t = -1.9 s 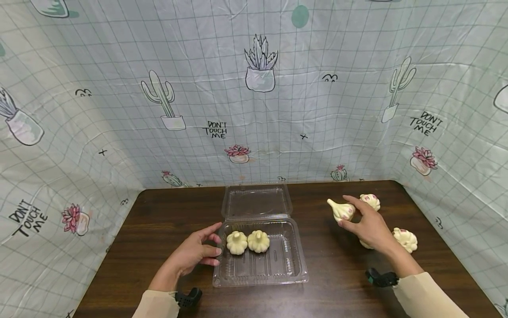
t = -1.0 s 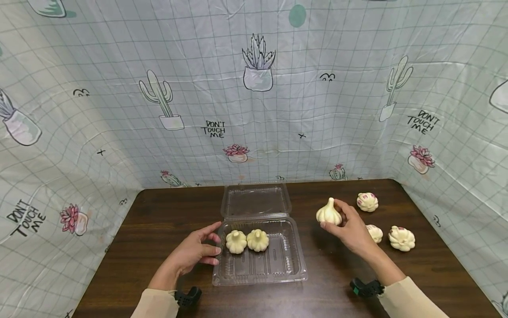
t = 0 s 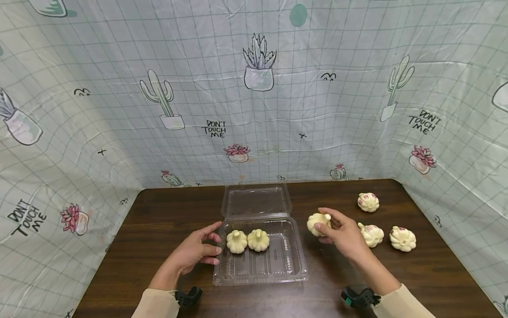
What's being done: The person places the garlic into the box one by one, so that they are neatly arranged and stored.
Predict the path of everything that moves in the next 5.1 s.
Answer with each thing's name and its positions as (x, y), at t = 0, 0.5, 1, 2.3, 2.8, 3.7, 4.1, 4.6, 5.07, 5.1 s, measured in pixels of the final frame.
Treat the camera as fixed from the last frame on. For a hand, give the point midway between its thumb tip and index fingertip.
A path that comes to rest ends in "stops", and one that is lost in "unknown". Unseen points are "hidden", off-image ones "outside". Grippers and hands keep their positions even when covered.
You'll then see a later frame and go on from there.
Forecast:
white garlic bulb: (318, 223) (315, 222) (309, 224) (283, 229) (279, 235) (281, 237) stops
right hand: (316, 215) (314, 218) (311, 217) (285, 223) (280, 231) (280, 232) (280, 230) (282, 224) (308, 215) (310, 214)

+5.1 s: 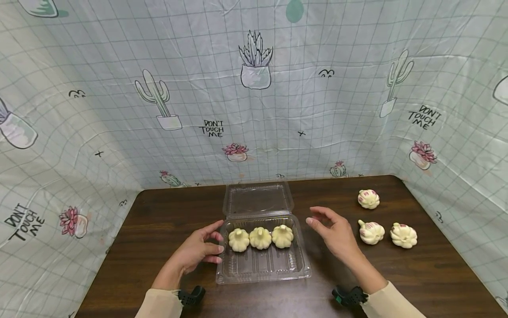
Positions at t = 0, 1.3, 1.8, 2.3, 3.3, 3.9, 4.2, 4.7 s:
white garlic bulb: (371, 232) (371, 233) (368, 231) (362, 228) (353, 228) (350, 226) (347, 224) (346, 224)
right hand: (310, 213) (373, 221) (367, 222) (361, 222) (352, 223) (350, 220) (344, 220) (344, 219)

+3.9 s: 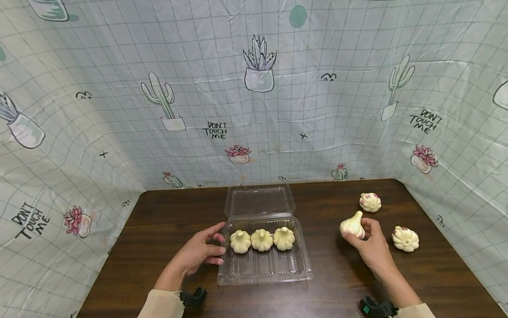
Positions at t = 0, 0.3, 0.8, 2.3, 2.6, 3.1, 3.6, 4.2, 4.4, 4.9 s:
white garlic bulb: (352, 228) (349, 226) (348, 226) (324, 227) (314, 228) (286, 235) (260, 246) (246, 258) (245, 260) (243, 263)
right hand: (352, 223) (346, 223) (345, 221) (326, 220) (315, 221) (289, 230) (262, 241) (246, 252) (245, 254) (246, 259)

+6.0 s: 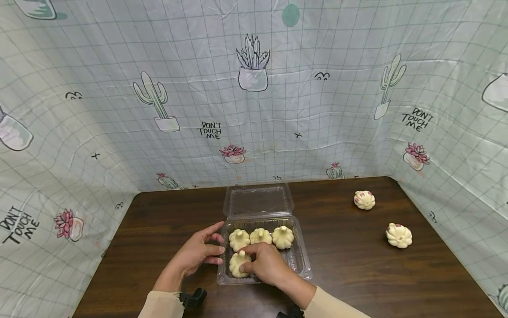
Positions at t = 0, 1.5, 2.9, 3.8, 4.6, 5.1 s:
right hand: (240, 261) (286, 222) (392, 213) (395, 222) stops

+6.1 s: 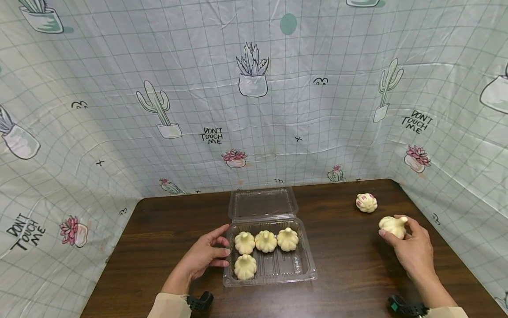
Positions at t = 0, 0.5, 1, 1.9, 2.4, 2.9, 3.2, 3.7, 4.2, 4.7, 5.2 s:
white garlic bulb: (392, 228) (382, 228) (372, 227) (338, 227) (318, 231) (293, 239) (281, 250) (271, 258) (270, 263) stops
right hand: (387, 222) (381, 219) (374, 219) (340, 219) (320, 222) (296, 232) (282, 243) (271, 251) (269, 257) (267, 261) (267, 261)

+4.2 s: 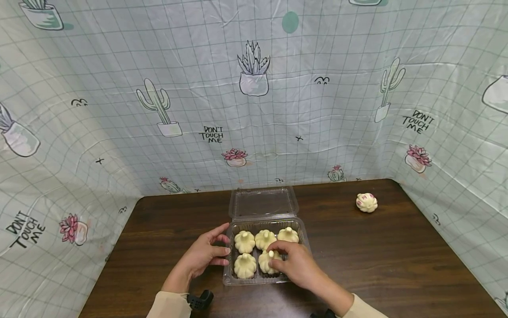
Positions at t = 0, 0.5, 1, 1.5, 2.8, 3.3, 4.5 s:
right hand: (269, 257) (267, 261) (267, 260) (267, 259) (286, 229) (318, 206) (365, 191)

